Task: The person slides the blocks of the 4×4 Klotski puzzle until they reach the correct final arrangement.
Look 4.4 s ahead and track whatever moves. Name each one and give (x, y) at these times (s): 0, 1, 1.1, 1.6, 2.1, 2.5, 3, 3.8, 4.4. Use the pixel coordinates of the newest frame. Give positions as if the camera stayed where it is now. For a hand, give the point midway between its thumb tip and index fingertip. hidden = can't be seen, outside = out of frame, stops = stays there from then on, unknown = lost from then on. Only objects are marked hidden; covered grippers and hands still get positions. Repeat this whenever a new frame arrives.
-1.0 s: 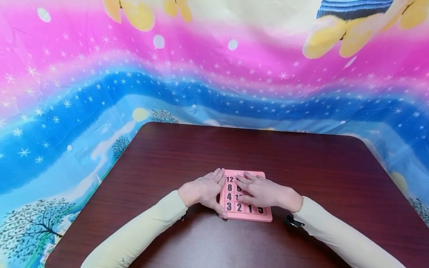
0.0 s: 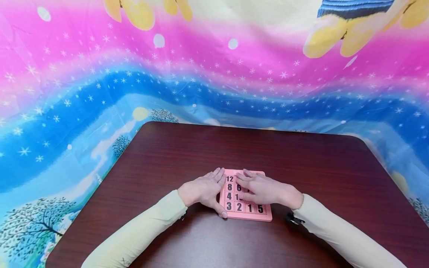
pink tile number 12: (229, 179) (238, 179) stops
right hand: (240, 189) (244, 191) (243, 192) (231, 199) (231, 194) (231, 190) (235, 208) (234, 210) (234, 202)

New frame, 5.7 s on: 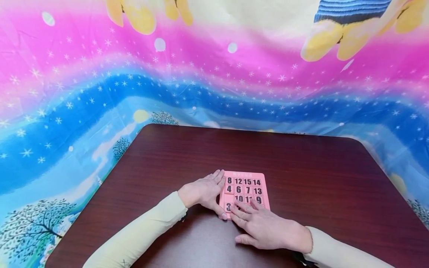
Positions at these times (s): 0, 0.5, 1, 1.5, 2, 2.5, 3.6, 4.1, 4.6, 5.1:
pink tile number 3: (229, 207) (229, 198) stops
pink tile number 2: (239, 209) (239, 209) (239, 209) (239, 208) (230, 208) stops
right hand: (234, 228) (233, 217) (241, 216) (246, 224) (238, 225) (243, 223) (249, 226) (247, 223) (265, 224) (262, 225)

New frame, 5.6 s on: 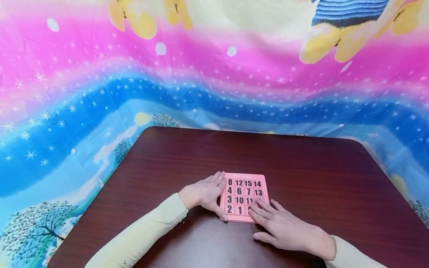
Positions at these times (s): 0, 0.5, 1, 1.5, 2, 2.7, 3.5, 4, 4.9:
pink tile number 9: (259, 202) (259, 202) (260, 209) stops
pink tile number 13: (259, 193) (259, 193) (259, 193) (259, 193) (259, 193) (260, 202) (260, 202) (260, 202) hidden
right hand: (253, 223) (260, 213) (261, 218) (262, 218) (262, 203) (263, 216) unknown

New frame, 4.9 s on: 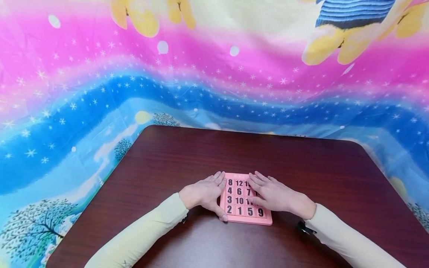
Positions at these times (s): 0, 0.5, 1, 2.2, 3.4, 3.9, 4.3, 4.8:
pink tile number 12: (239, 183) (239, 183) (239, 183) (239, 183) (248, 184) hidden hidden hidden
right hand: (251, 191) (247, 194) (248, 195) (245, 193) (252, 194) (242, 192) (235, 193) (241, 193)

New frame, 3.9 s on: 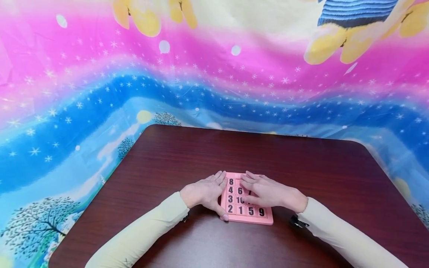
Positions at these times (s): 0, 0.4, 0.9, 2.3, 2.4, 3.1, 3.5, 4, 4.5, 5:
pink tile number 8: (231, 182) (232, 182) (239, 183) hidden hidden hidden (240, 182) stops
pink tile number 3: (231, 199) (231, 199) (231, 199) (231, 199) (231, 199) (231, 199) (231, 199) (231, 199) (231, 190) (231, 190)
right hand: (243, 192) (235, 192) (242, 193) (235, 200) (235, 198) (235, 194) (237, 209) (235, 213) (234, 203) (234, 213)

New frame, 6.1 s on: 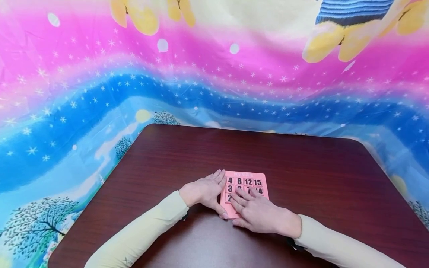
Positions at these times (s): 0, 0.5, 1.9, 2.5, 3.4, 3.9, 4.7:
pink tile number 1: (240, 209) (240, 209) (230, 207) stops
pink tile number 5: hidden hidden hidden (250, 209) (242, 208) stops
right hand: (234, 213) (240, 210) (236, 219) (254, 218) (248, 221) (249, 220) (266, 224)

